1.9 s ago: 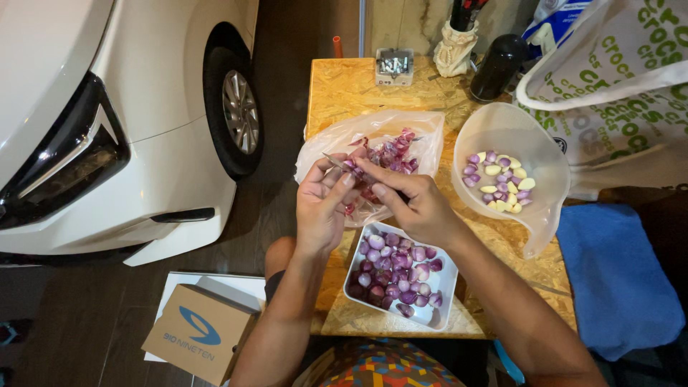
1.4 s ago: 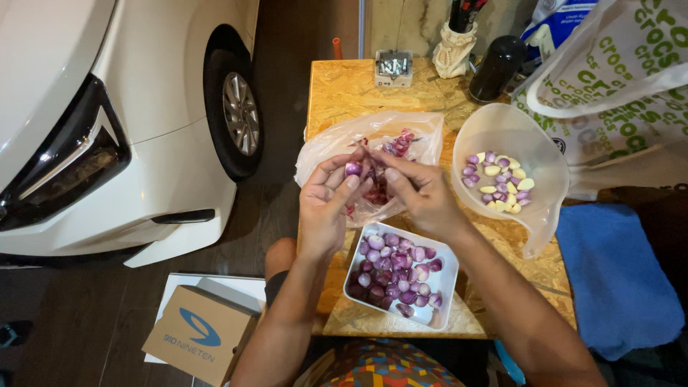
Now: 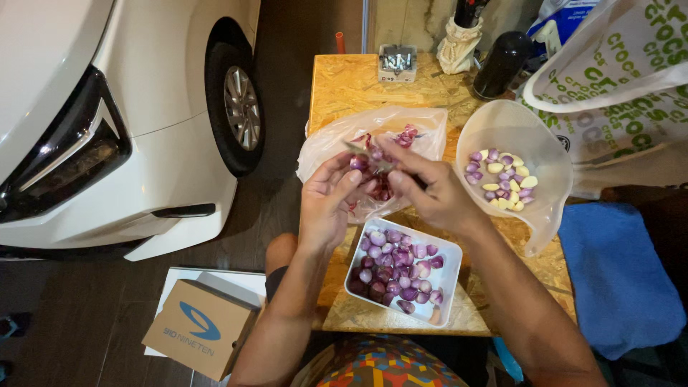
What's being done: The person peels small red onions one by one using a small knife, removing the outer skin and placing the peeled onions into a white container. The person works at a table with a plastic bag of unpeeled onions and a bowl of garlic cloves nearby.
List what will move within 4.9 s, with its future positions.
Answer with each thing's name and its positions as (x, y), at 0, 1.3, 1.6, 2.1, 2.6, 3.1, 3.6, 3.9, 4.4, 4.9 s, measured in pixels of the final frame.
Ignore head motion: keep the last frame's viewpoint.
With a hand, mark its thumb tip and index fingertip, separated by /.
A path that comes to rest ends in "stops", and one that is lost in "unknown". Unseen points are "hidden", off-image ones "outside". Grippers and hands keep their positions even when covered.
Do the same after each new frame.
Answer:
small knife: (374, 158) (377, 172) (369, 175) (360, 172) (368, 162) (378, 164) (371, 160) (369, 163) (374, 163) (376, 158)
right hand: (391, 180)/(383, 143) (383, 191)/(371, 155) (380, 191)/(366, 158) (381, 188)/(366, 161) (389, 177)/(369, 159) (387, 188)/(370, 152) (390, 176)/(373, 157) (391, 181)/(373, 162) (396, 177)/(375, 162) (398, 174)/(379, 157)

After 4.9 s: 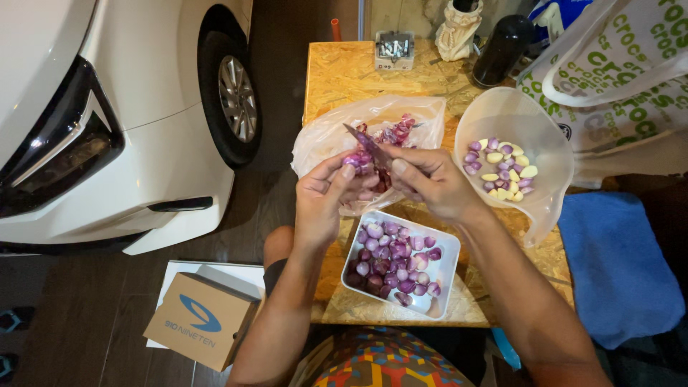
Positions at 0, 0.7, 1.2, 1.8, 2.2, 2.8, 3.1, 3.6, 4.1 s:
small knife: (373, 149) (389, 138) (377, 165) (380, 159) (379, 144) (386, 151) (384, 148) (390, 152) (392, 150)
small red onion: (353, 162) (352, 164) (358, 166) (365, 170) (368, 172) (425, 234) hidden hidden hidden
left hand: (349, 168)/(357, 154) (350, 174)/(358, 150) (355, 174)/(364, 157) (351, 172)/(364, 157) (357, 180)/(365, 161) (420, 254)/(426, 222) (391, 257)/(395, 239) (386, 260)/(382, 250) (389, 262)/(384, 257)
right hand: (396, 166)/(377, 148) (406, 154)/(389, 132) (387, 176)/(369, 155) (391, 170)/(374, 148) (399, 160)/(383, 135) (403, 158)/(402, 150) (399, 157)/(408, 151) (405, 160)/(415, 151) (413, 174)/(422, 156)

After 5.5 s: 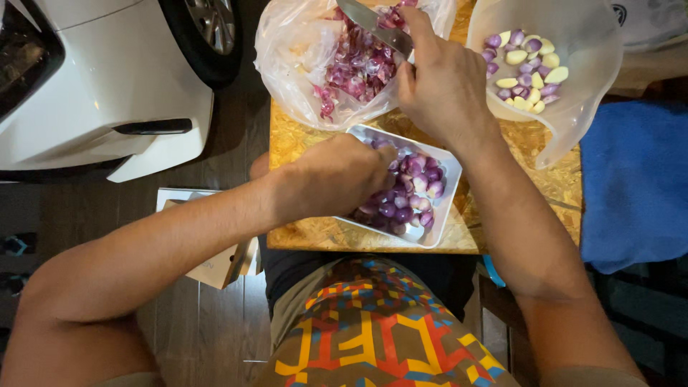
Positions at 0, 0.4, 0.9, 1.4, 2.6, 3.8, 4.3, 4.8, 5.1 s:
small knife: (385, 31) (394, 18) (401, 32) (359, 25) (359, 55) (383, 38) (374, 34) (373, 36) (382, 23)
small red onion: hidden (351, 100) (349, 46) (349, 44) (345, 59) (360, 48) (355, 45) (337, 45) (349, 44)
left hand: (385, 181)/(380, 165) (338, 108)/(347, 93) (347, 45)/(363, 18) (335, 47)/(349, 29) (337, 57)/(351, 32) (350, 61)/(367, 34) (338, 51)/(362, 40) (321, 41)/(352, 34) (332, 45)/(346, 32)
right hand: (405, 64)/(409, 8) (395, 44)/outside (394, 63)/(395, 61) (389, 59)/(373, 13) (378, 77)/(365, 18) (396, 57)/(374, 30) (399, 48)/(375, 32) (397, 54)/(375, 39) (374, 61)/(366, 36)

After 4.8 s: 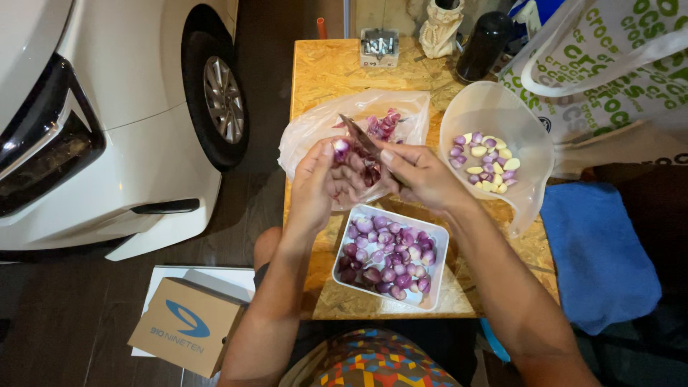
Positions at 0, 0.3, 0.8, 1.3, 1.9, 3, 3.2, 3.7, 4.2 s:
small knife: (367, 142) (374, 135) (377, 140) (390, 129) (351, 151) (354, 148) (354, 148) (377, 141) (367, 130)
small red onion: (341, 148) (349, 148) (353, 158) (344, 152) (341, 153) (352, 159) (356, 160) (355, 160) hidden
left hand: (329, 147)/(351, 141) (337, 149)/(347, 140) (338, 149)/(356, 148) (335, 150)/(352, 137) (334, 148)/(348, 146) (343, 153)/(359, 147) (349, 154)/(363, 150) (346, 148)/(362, 134) (353, 152)/(359, 136)
right hand: (386, 155)/(368, 143) (370, 161)/(362, 143) (364, 162)/(366, 153) (377, 154)/(376, 142) (372, 162)/(356, 138) (372, 164)/(360, 134) (373, 162)/(362, 138) (377, 146)/(367, 125) (383, 148)/(370, 130)

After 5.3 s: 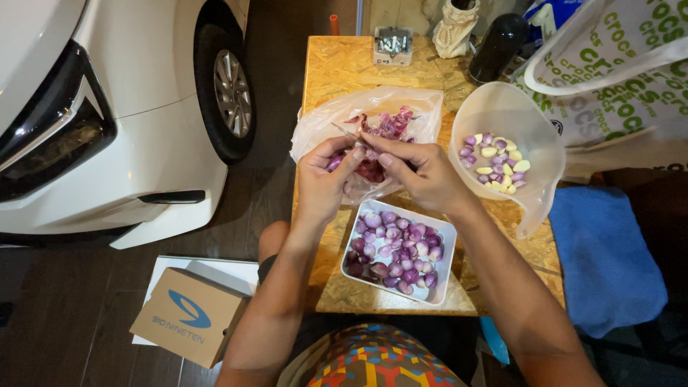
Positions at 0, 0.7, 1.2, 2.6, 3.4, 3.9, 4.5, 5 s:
small knife: (362, 142) (378, 141) (372, 145) (370, 147) (375, 138) (389, 124) (375, 126) (402, 107)
small red onion segment: (360, 147) (357, 139) (355, 140) (359, 147) (362, 144) (349, 138) stops
left hand: (358, 153)/(358, 141) (355, 148)/(353, 131) (355, 149)/(351, 132) (358, 155)/(351, 135) (363, 151)/(365, 136) (342, 143)/(358, 130) (345, 139)/(357, 125) (341, 137)/(357, 124)
right hand: (381, 159)/(368, 136) (388, 155)/(375, 132) (380, 157)/(368, 133) (388, 165)/(368, 141) (393, 157)/(376, 136) (406, 144)/(392, 125) (392, 146)/(379, 123) (388, 139)/(392, 119)

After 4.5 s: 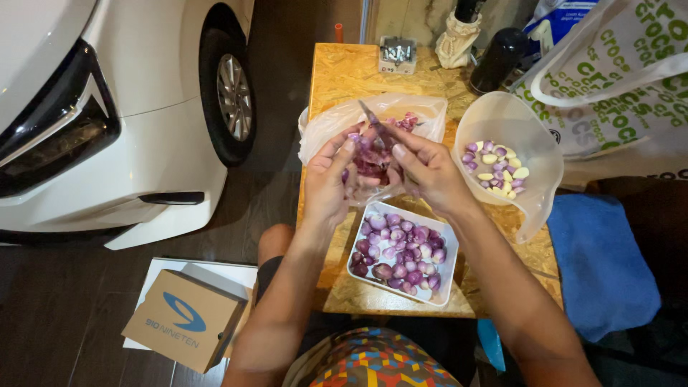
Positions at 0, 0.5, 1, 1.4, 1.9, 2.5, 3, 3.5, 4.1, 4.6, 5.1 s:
small knife: (380, 129) (405, 112) (382, 112) (396, 114) (381, 140) (365, 147) (366, 144) (385, 144) (389, 124) (390, 128) (369, 142)
small red onion: (345, 175) (343, 174) (357, 188) (347, 151) (369, 148) (355, 153) (358, 152) (367, 146) (363, 150) stops
left hand: (350, 141)/(361, 128) (346, 139)/(362, 127) (392, 189)/(398, 174) (348, 150)/(363, 126) (361, 142)/(381, 130) (351, 144)/(363, 129) (361, 149)/(367, 135) (361, 152)/(371, 136) (353, 153)/(364, 133) (357, 153)/(360, 132) (364, 155)/(365, 137)
right hand: (396, 149)/(383, 127) (391, 143)/(396, 123) (388, 132)/(398, 134) (403, 145)/(408, 118) (378, 157)/(375, 133) (385, 165)/(376, 125) (386, 164)/(373, 129) (392, 153)/(378, 133) (405, 141)/(391, 125) (393, 149)/(393, 143) (385, 160)/(372, 133)

